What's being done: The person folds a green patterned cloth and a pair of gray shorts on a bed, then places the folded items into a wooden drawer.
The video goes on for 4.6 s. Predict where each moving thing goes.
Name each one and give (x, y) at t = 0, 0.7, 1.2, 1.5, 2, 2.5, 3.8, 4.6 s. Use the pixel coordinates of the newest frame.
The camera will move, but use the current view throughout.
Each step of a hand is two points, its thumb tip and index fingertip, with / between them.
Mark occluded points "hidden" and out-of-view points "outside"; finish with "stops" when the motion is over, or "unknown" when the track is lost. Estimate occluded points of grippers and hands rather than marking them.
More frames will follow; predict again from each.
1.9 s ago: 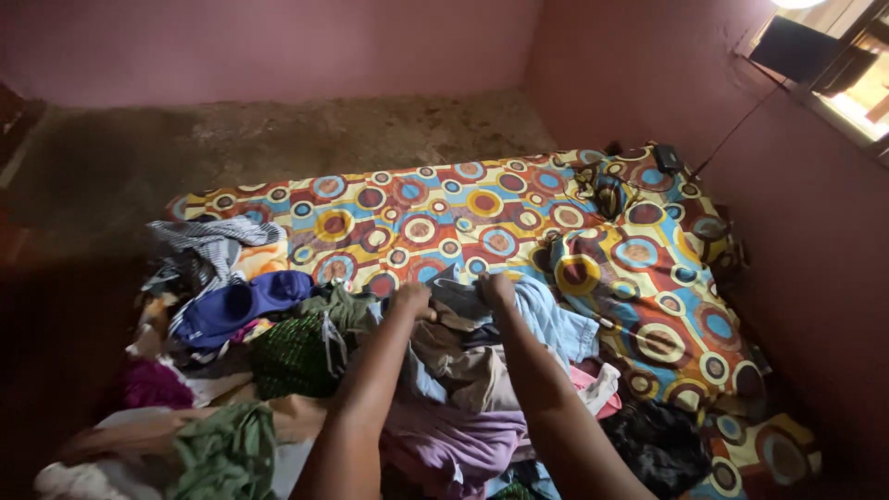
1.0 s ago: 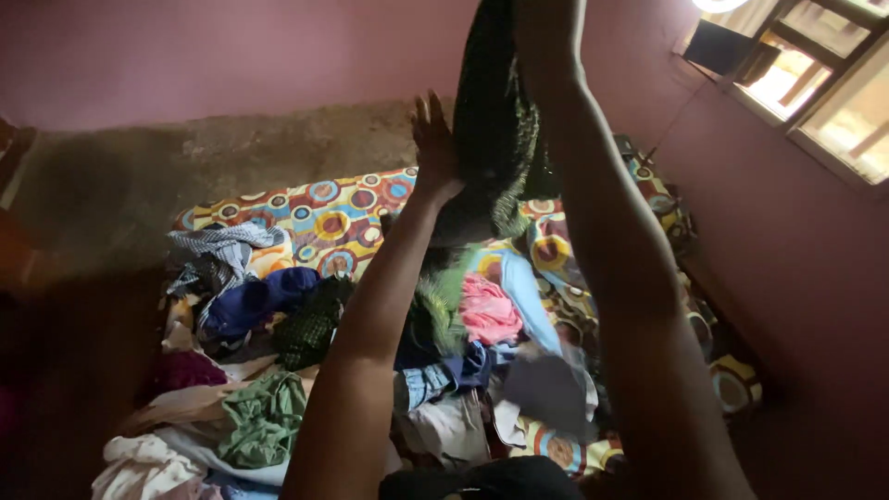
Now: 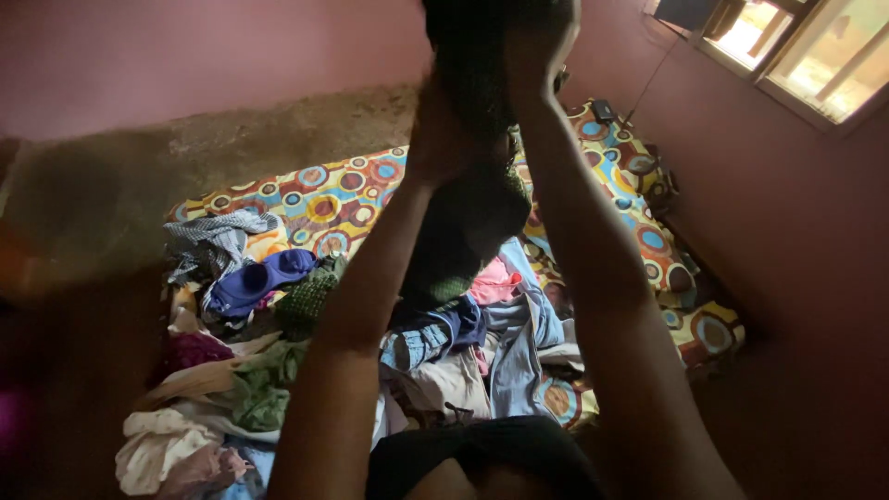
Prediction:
large green patterned cloth: (472, 167) (465, 221) (457, 262) (443, 261) (448, 273) (456, 268) (471, 251) (450, 270)
left hand: (492, 109)/(479, 78) (486, 94)/(474, 84) (448, 239)/(433, 220) (413, 186)/(415, 190) (447, 254)/(429, 209) (449, 177)/(446, 164) (454, 257)/(435, 222) (410, 187)/(394, 185)
right hand: (512, 50)/(530, 26) (481, 204)/(482, 201) (506, 138)/(498, 143) (440, 211)/(455, 177) (489, 183)/(483, 188) (444, 204)/(459, 164) (493, 122)/(493, 107) (511, 167)/(519, 185)

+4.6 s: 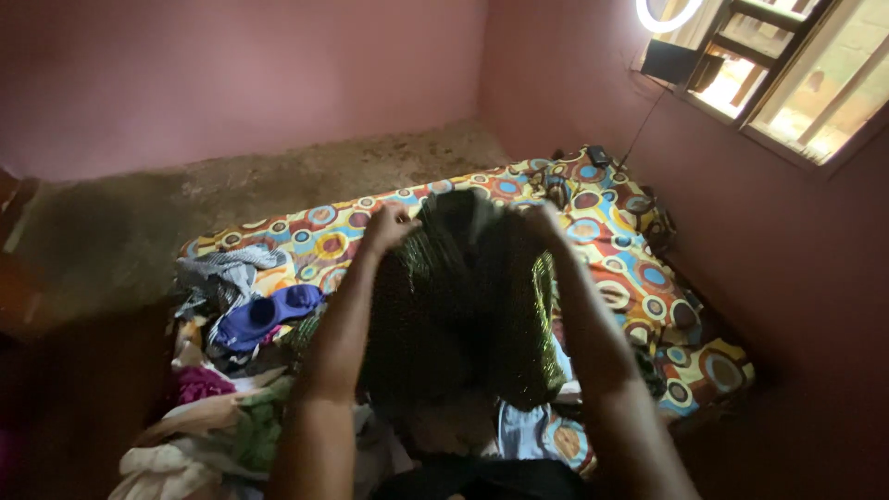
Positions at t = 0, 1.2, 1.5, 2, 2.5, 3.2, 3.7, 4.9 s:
large green patterned cloth: (458, 306) (478, 275) (473, 279) (474, 281) (466, 266) (449, 261) (439, 239) (446, 171)
left hand: (421, 224)/(405, 222) (487, 183)/(480, 171) (465, 149)/(463, 141) (477, 164)/(474, 157) (443, 132)/(437, 132) (431, 140)/(434, 130) (369, 114)/(369, 101) (404, 48)/(387, 31)
right hand: (518, 207)/(526, 223) (519, 246)/(516, 235) (510, 217)/(535, 209) (517, 251)/(522, 242) (516, 271)/(525, 268) (497, 281)/(507, 257) (534, 225)/(567, 198) (450, 270)/(502, 235)

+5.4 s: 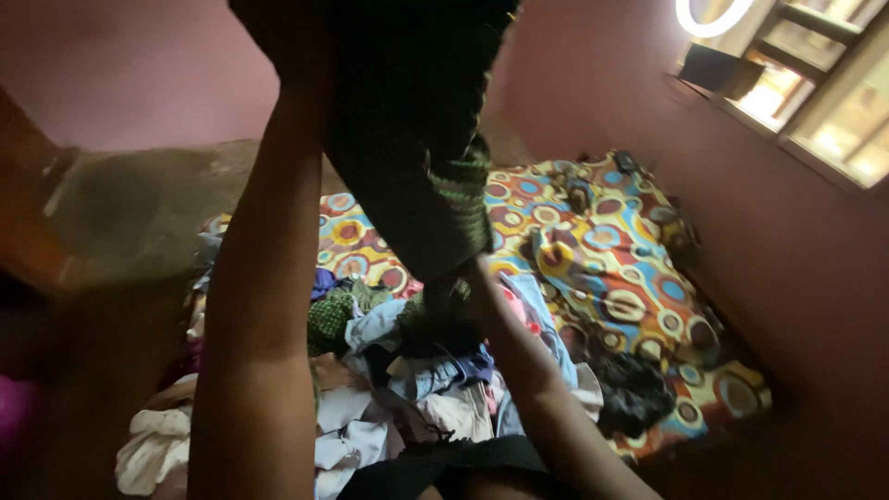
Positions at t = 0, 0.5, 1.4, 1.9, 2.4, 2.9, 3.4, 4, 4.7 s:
large green patterned cloth: (410, 139) (382, 95) (376, 156) (399, 218) (414, 267) (429, 265) (444, 246) (475, 256) (428, 330)
left hand: outside outside outside (395, 100)/(346, 48) (379, 206)/(367, 198) (368, 217)/(351, 196) (391, 231)/(383, 209) (425, 267)/(434, 259) (404, 309)/(401, 319)
right hand: (435, 247)/(471, 226) (509, 87)/(526, 69) (420, 228)/(419, 228) (403, 242)/(401, 241) (431, 234)/(428, 233) (453, 234)/(450, 232) (474, 217)/(470, 214) (508, 213)/(505, 210) (486, 309)/(490, 313)

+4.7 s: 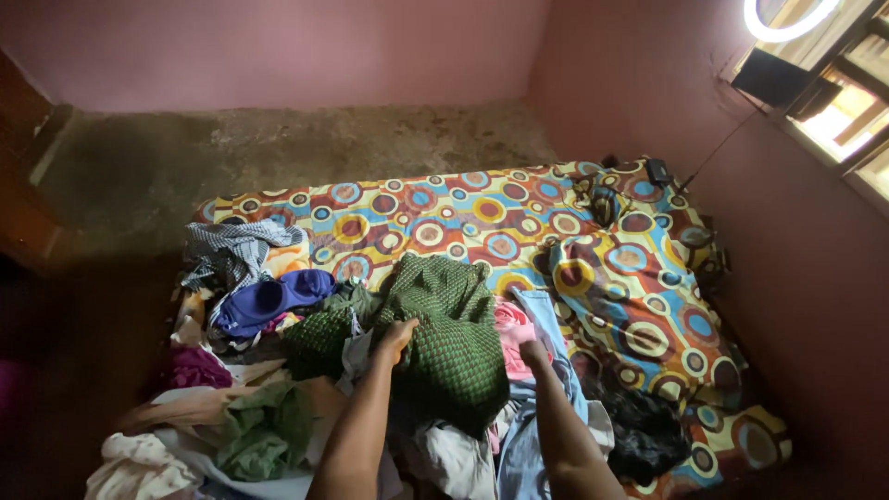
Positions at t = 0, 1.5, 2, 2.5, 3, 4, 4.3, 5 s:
large green patterned cloth: (444, 340) (443, 327) (444, 397) (433, 407) (449, 376) (443, 376) (445, 370) (445, 368)
left hand: (420, 317)/(416, 324) (414, 367)/(405, 312) (423, 443)/(422, 392) (409, 437)/(415, 403) (413, 352)/(401, 348) (421, 440)/(432, 391) (419, 431)/(429, 393) (424, 407)/(428, 400)
right hand: (510, 325)/(513, 327) (462, 348)/(466, 342) (456, 470)/(470, 455) (459, 476)/(465, 454) (467, 391)/(480, 353) (461, 459)/(454, 395) (464, 459)/(459, 391) (469, 416)/(471, 410)

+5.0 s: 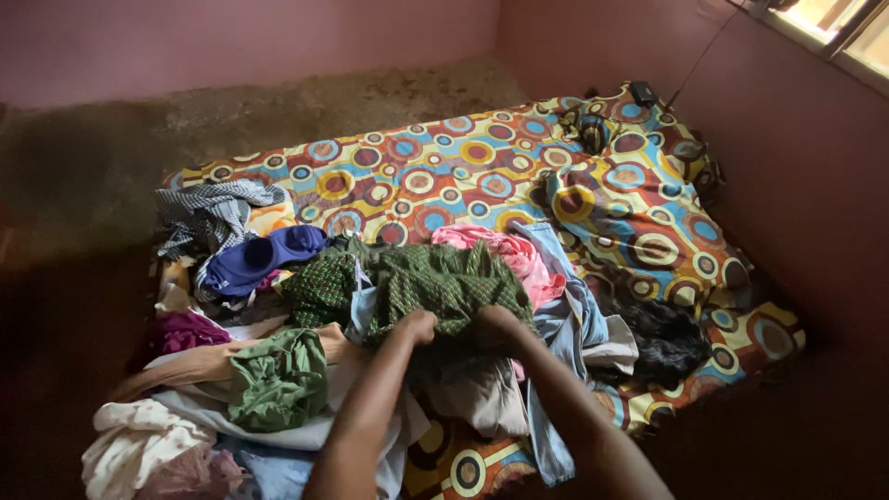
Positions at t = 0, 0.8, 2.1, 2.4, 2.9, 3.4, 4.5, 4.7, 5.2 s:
large green patterned cloth: (447, 294) (450, 296) (455, 278) (452, 279) (455, 280) (458, 282) (499, 273) (503, 276) (490, 278)
green patterned garment with white drawstring: (321, 289) (321, 289) (321, 289) (321, 289) (320, 282) (341, 278) (430, 251) (431, 257) (423, 262)
left hand: (431, 335)/(434, 329) (462, 322)/(455, 282) (439, 321)/(446, 268) (439, 320)/(442, 267) (372, 260)/(359, 253) (346, 276)/(331, 279) (462, 315)/(470, 263) (465, 297)/(470, 266) (451, 282)/(452, 279)
right hand: (478, 339)/(479, 334) (470, 267)/(471, 258) (454, 300)/(461, 251) (455, 300)/(458, 253) (454, 306)/(462, 254) (455, 307)/(462, 255) (471, 299)/(475, 263) (470, 301)/(477, 262) (490, 298)/(506, 284)

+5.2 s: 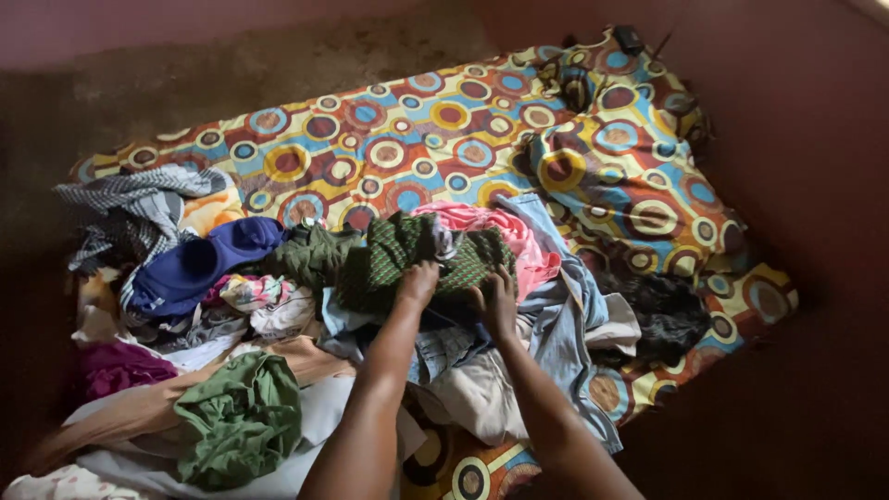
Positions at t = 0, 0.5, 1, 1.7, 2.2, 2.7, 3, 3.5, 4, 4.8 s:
large green patterned cloth: (472, 267) (449, 242) (368, 89) outside hidden hidden hidden hidden hidden hidden
green patterned garment with white drawstring: (394, 261) (359, 249) (118, 106) hidden hidden hidden hidden hidden hidden hidden
left hand: (429, 272)/(430, 268) (398, 248)/(397, 228) (292, 196)/(285, 124) unknown
right hand: (474, 291)/(491, 274) (481, 265)/(469, 268) (379, 124)/(342, 100) outside unknown

